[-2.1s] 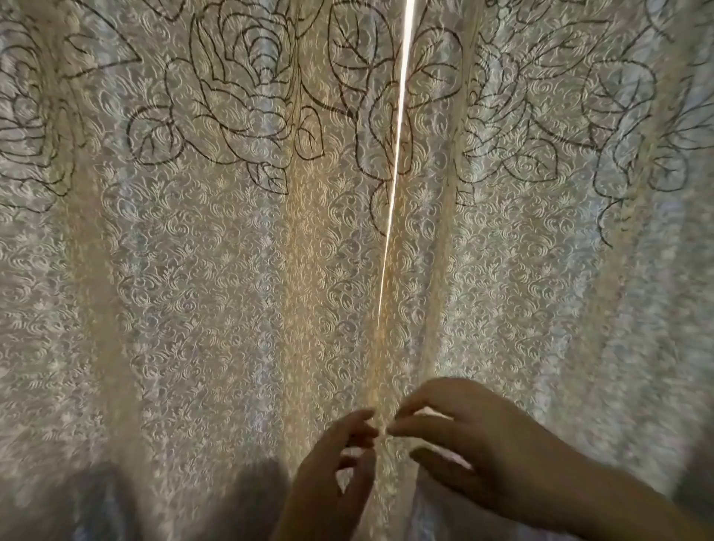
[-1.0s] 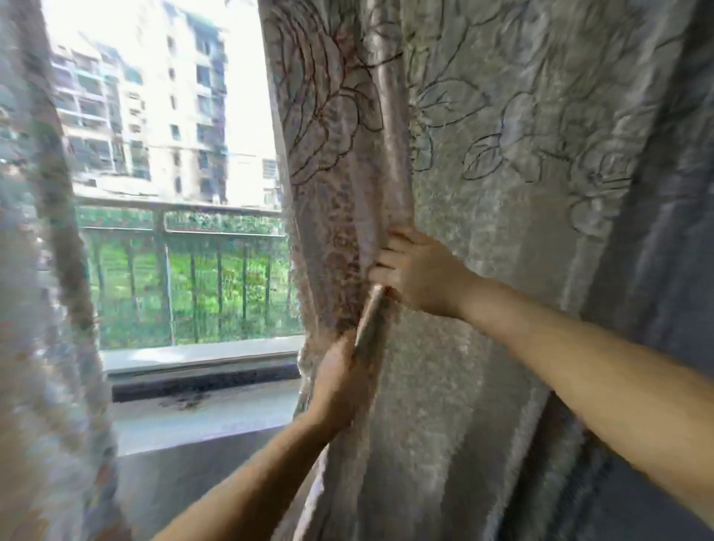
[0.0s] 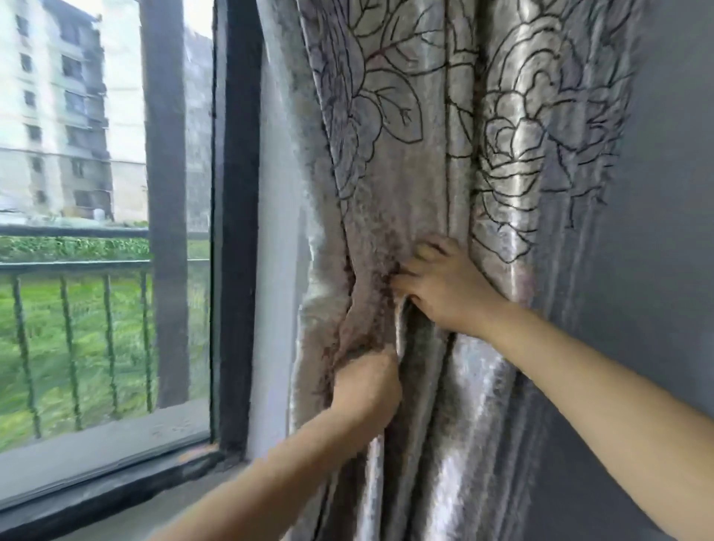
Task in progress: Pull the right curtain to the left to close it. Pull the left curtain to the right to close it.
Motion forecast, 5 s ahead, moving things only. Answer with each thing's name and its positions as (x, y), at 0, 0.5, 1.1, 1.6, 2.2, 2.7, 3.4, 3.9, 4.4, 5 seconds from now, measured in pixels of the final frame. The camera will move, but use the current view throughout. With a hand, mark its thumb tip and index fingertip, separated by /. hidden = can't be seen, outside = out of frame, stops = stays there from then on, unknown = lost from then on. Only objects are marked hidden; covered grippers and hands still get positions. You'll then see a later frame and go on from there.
silver floral curtain: (446, 257) (515, 242) (492, 281) outside stops
left hand: (382, 366)/(388, 360) (512, 314)/(509, 306) (505, 348)/(499, 342) outside unknown
right hand: (411, 289)/(404, 289) (541, 268)/(528, 266) (537, 297)/(509, 290) outside/(458, 520) outside unknown

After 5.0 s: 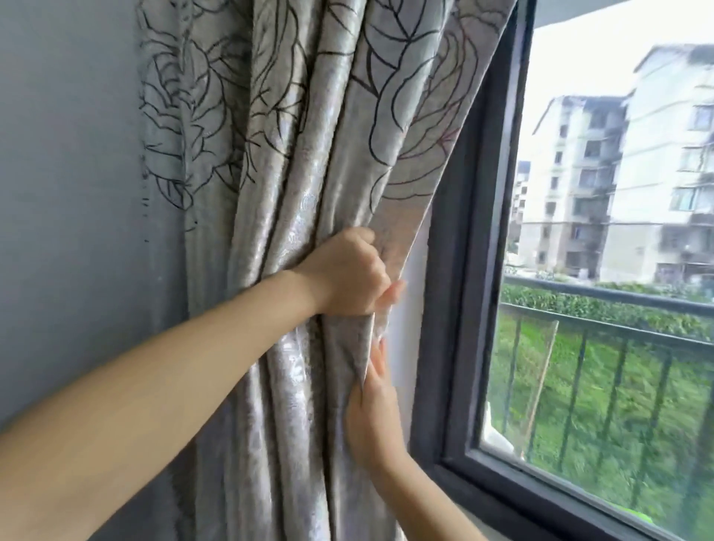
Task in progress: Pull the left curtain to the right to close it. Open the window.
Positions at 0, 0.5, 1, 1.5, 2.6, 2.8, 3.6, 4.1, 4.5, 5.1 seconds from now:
silver floral curtain: (290, 245) (250, 226) (169, 230) (193, 268) outside outside hidden hidden hidden hidden
left hand: (399, 276)/(364, 281) (267, 241)/(245, 244) (209, 237)/(186, 244) (219, 275)/(206, 284) unknown
right hand: (371, 372)/(363, 311) (239, 324)/(246, 282) (190, 304)/(193, 272) (214, 354)/(225, 330) unknown

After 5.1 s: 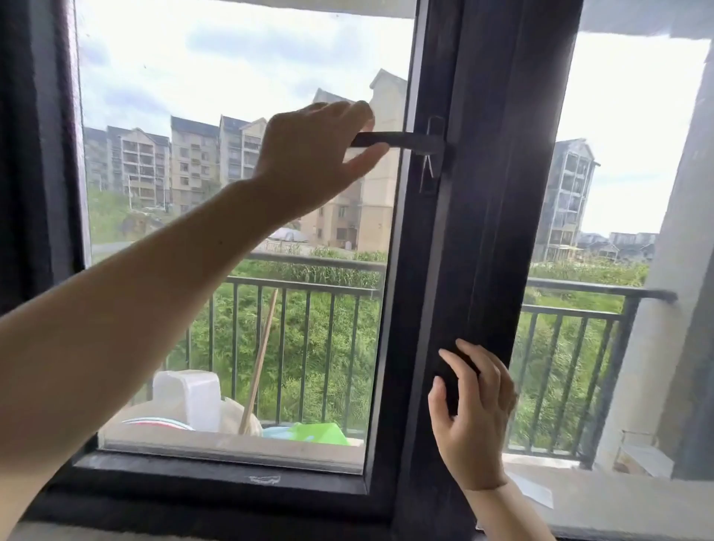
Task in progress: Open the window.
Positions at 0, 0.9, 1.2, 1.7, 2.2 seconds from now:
black-framed window sash: (245, 234) (238, 255) (245, 244) (246, 242) (247, 230)
black window handle: (399, 141) (325, 192) stops
left hand: (387, 130)/(365, 114) (287, 301)/(298, 259) (294, 288)/(303, 254) (298, 270)/(302, 241) (297, 267)/(299, 237)
right hand: (442, 372)/(443, 350) (335, 338)/(349, 311) (335, 312)/(345, 290) (320, 285)/(324, 267) (312, 297)/(315, 269)

